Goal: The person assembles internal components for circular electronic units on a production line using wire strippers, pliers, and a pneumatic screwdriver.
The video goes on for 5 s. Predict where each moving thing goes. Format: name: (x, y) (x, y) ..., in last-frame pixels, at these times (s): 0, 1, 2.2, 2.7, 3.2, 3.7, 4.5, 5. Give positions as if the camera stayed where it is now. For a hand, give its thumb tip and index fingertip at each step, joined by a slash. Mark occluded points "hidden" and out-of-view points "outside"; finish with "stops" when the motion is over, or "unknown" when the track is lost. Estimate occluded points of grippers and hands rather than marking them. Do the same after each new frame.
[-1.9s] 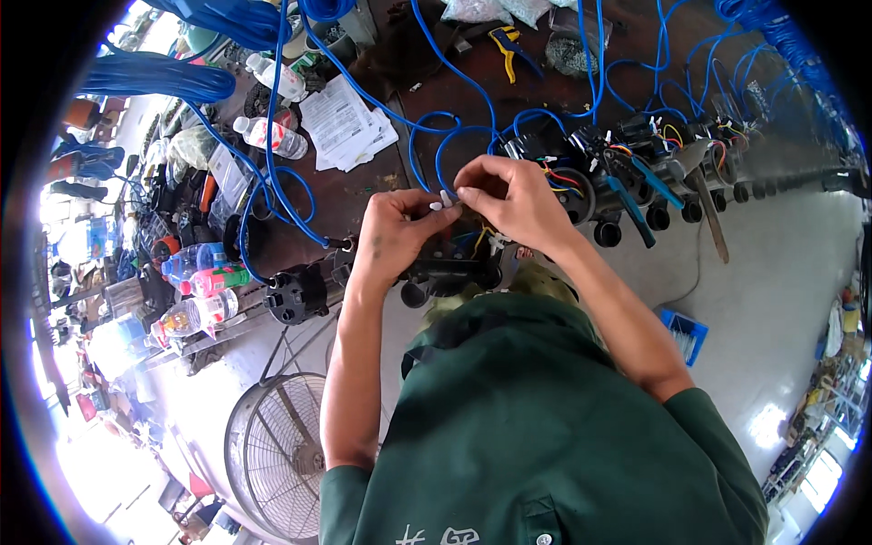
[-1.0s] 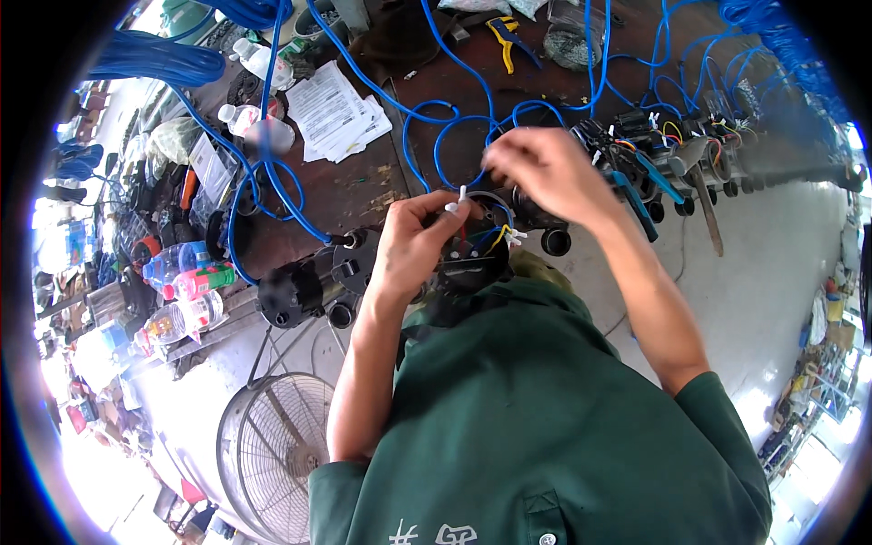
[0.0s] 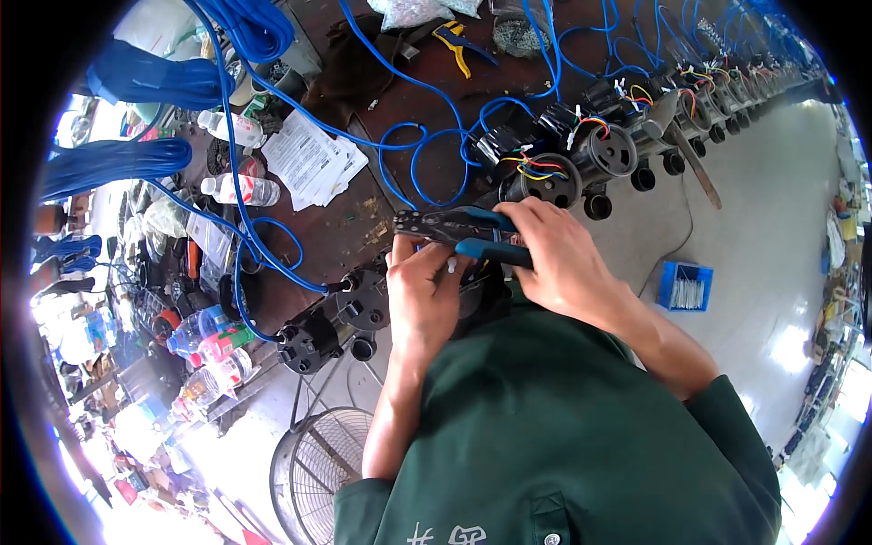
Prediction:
blue-handled crimping pliers: (463, 232) (451, 245) (506, 210) (444, 241) (438, 241) (437, 243) (454, 211) (503, 200)
black pump cap with wires: (474, 283) (463, 290) (462, 279) (466, 290) (466, 287) (467, 287) (477, 276) (462, 240)
left hand: (458, 259)/(458, 253) (457, 264)/(459, 247) (435, 235)/(448, 235) (442, 255)/(450, 252) (443, 254)/(453, 248) (444, 256)/(452, 251) (459, 227)/(459, 220) (457, 260)/(419, 222)
right hand: (520, 261)/(503, 207) (511, 247)/(498, 223) (514, 244)/(517, 225) (511, 250)/(473, 206) (512, 248)/(473, 213) (503, 247)/(475, 212) (490, 230)/(499, 214) (502, 252)/(504, 250)

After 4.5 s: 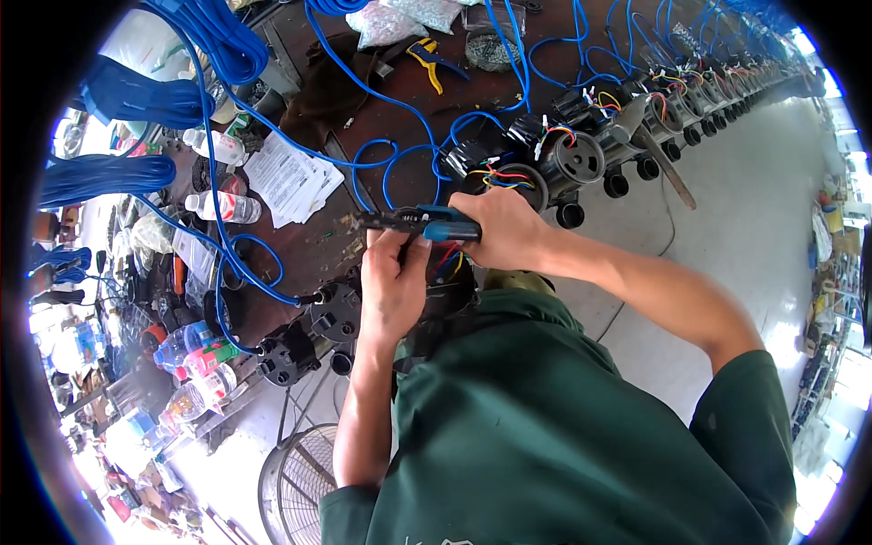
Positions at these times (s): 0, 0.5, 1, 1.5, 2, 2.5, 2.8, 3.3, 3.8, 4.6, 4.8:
blue-handled crimping pliers: (420, 222) (468, 209) (510, 187) stops
wooden-handled hammer: (655, 150) (655, 150) (655, 150) (645, 149) (560, 359) (442, 384) (482, 353) (488, 352) (502, 350) (451, 361) (473, 373)
black pump cap with wires: (447, 286) (432, 251) (377, 181) (381, 222) stops
black pump cap with wires: (337, 311) (337, 311) (337, 311) (337, 311) (337, 311) (347, 299) (362, 291) (378, 281) (381, 273) (349, 222) (356, 233)
cylindrical metal pump body: hidden hidden hidden (379, 286) (403, 290) (379, 282) (384, 278) (383, 283) (393, 291) (390, 268) (393, 269)
left hand: (425, 237)/(425, 230) (423, 269)/(387, 234) (357, 178)/(334, 161) (439, 312)/(430, 316) (422, 306)/(411, 309) (416, 310)/(413, 317) (419, 307)/(417, 315) stops
right hand: (457, 240)/(466, 224) (469, 261)/(473, 259) (517, 224)/(536, 161) (642, 162)/(659, 166) (544, 356)/(548, 366) (437, 350)/(435, 375) (468, 321)/(468, 342) (475, 329)/(475, 348) (487, 328)/(489, 347) (437, 336)/(448, 363) (455, 347)/(463, 372)

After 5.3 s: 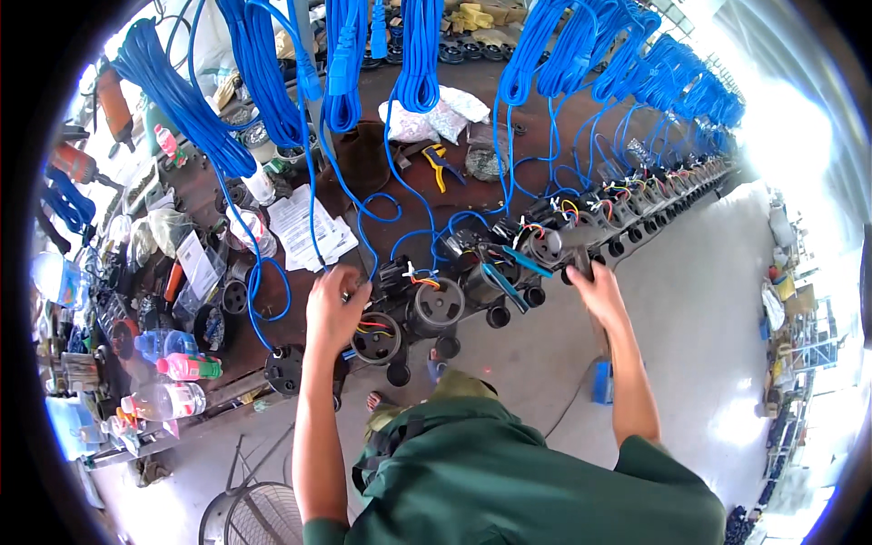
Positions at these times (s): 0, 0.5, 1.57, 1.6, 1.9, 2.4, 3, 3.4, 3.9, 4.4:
blue-handled crimping pliers: (500, 266) (500, 266) (500, 266) (500, 266) (500, 266) (500, 266) (452, 266) (357, 268) (375, 257) (347, 323)
wooden-handled hammer: (589, 279) (565, 258) stops
black pump cap with wires: (347, 289) (335, 299) (341, 346) (341, 346) (337, 349) (343, 352) (358, 361) stops
left hand: (369, 291)/(357, 277) (351, 307)/(349, 287) (318, 329)/(328, 317) (319, 331)/(328, 318) (341, 327)/(336, 320) (334, 313)/(341, 316) (356, 326)/(346, 323) (357, 322)/(350, 321) (349, 325)/(353, 323) (351, 337)/(346, 344)
right hand: (569, 270)/(580, 284) (548, 262)/(565, 252) (348, 317)/(350, 308) (346, 315)/(350, 308) (340, 308)/(345, 303) (509, 297)/(519, 252) (443, 285)/(455, 278) (353, 306)/(363, 298) (382, 281)/(383, 268) (389, 338)/(372, 300)

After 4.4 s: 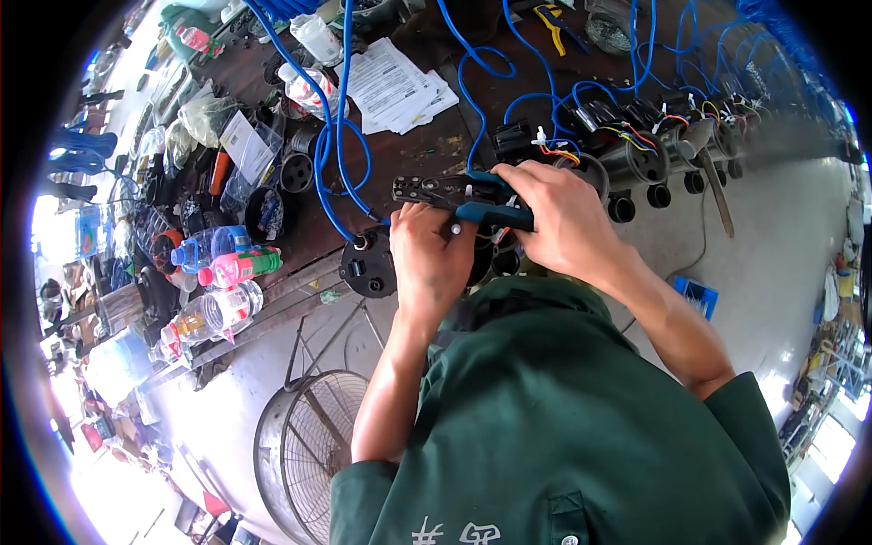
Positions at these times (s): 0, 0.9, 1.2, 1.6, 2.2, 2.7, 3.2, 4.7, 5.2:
blue-handled crimping pliers: (463, 198) (469, 197) (485, 183) (501, 197) (500, 168) (456, 197) (458, 194) (569, 177) (574, 178)
black pump cap with wires: (473, 256) (473, 252) (464, 243) (463, 245) (462, 246) (462, 249) (463, 247) (424, 233) (461, 165)
left hand: (470, 218)/(461, 226) (471, 216)/(463, 213) (461, 224)/(463, 201) (466, 179)/(452, 169) (459, 193)/(457, 184) (462, 207)/(464, 192) (463, 208)/(465, 204) (405, 226)/(412, 152) (279, 204)/(245, 194)
right hand: (519, 223)/(503, 171) (510, 209)/(508, 181) (495, 201)/(513, 198) (496, 238)/(512, 247) (514, 199)/(518, 171) (520, 217)/(499, 166) (532, 214)/(505, 169) (565, 209)/(602, 160) (678, 174)/(710, 154)

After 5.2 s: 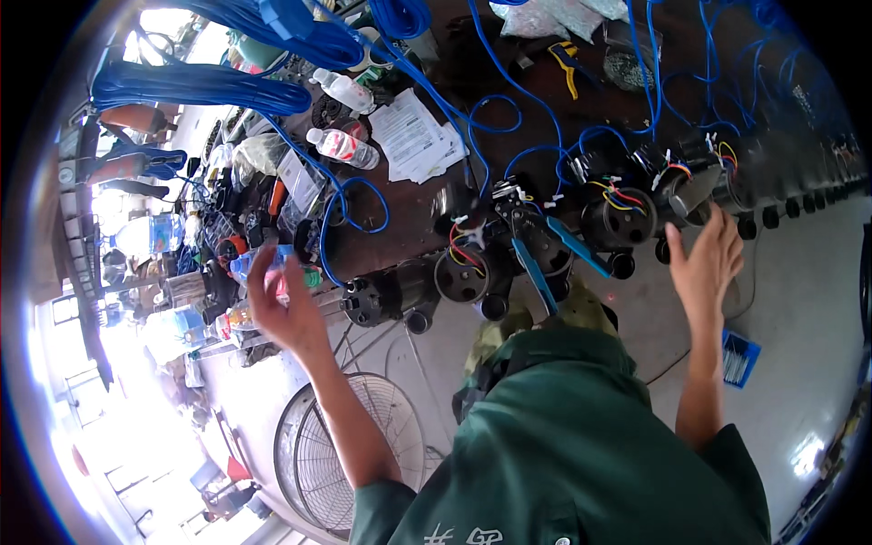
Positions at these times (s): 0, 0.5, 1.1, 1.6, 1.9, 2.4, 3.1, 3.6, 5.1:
wooden-handled hammer: (702, 211) (693, 322) (422, 366) (446, 368) (482, 386) (493, 305) (434, 290) stops
black pump cap with wires: (365, 300) (392, 293) (450, 261) (423, 227) (406, 231) (395, 228) (360, 269) (383, 279) (407, 309)
cylindrical metal pump body: (409, 289) (431, 284) (443, 270) (446, 263) (441, 263) (370, 299) (370, 299) (370, 299) hidden
left hand: (290, 260)/(270, 250) (443, 321)/(436, 316) (456, 312)/(446, 316) (455, 306)/(446, 309) (454, 309)/(446, 312) (390, 248)/(369, 220) (334, 286)/(334, 275) (336, 291)/(332, 271) (346, 280)/(352, 280)
right hand: (675, 230)/(714, 206) (681, 323)/(680, 340) (439, 344)/(436, 361) (453, 347)/(450, 366) (486, 361)/(482, 377) (479, 307)/(507, 305) (370, 307)/(367, 286) (338, 268)/(349, 265) (333, 261)/(332, 268)

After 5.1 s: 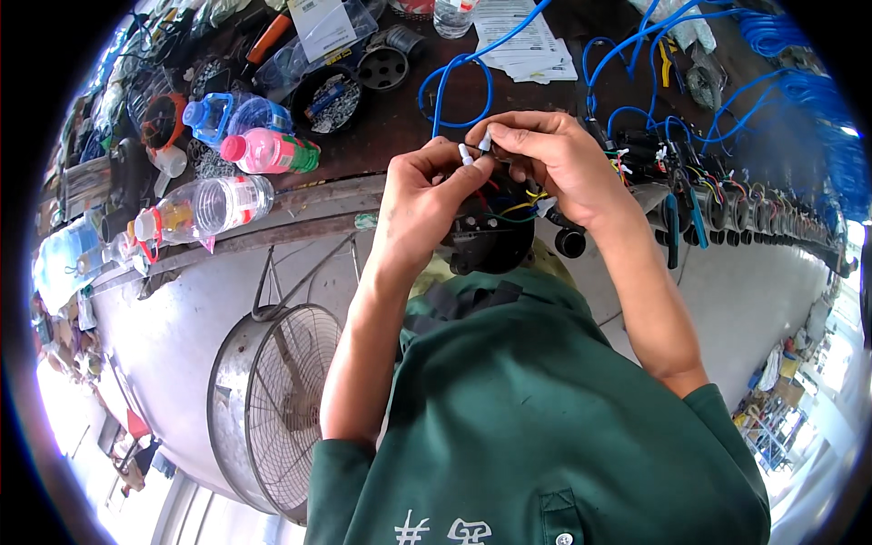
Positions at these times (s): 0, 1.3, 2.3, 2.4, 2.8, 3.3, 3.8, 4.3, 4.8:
blue-handled crimping pliers: (681, 204) (647, 166) (486, 143) (486, 142) (482, 143) (477, 132) (488, 135) (503, 124) (527, 121)
black pump cap with wires: (488, 229) (468, 208) (472, 210) (472, 209) (469, 213) (469, 203) (467, 200) (472, 193) (459, 188)
left hand: (482, 166)/(483, 169) (480, 160)/(493, 152) (483, 151)/(486, 154) (486, 149)/(491, 150) (485, 154)/(488, 157) (482, 145)/(488, 144) (485, 163)/(471, 149) (486, 168)/(474, 148) (465, 154)/(469, 153)
right hand: (492, 129)/(470, 139) (622, 179)/(630, 177) (535, 188)/(546, 148) (535, 186)/(546, 148) (535, 184)/(546, 154) (505, 160)/(527, 140) (522, 160)/(537, 152) (517, 161)/(531, 164) (532, 164)/(546, 143)

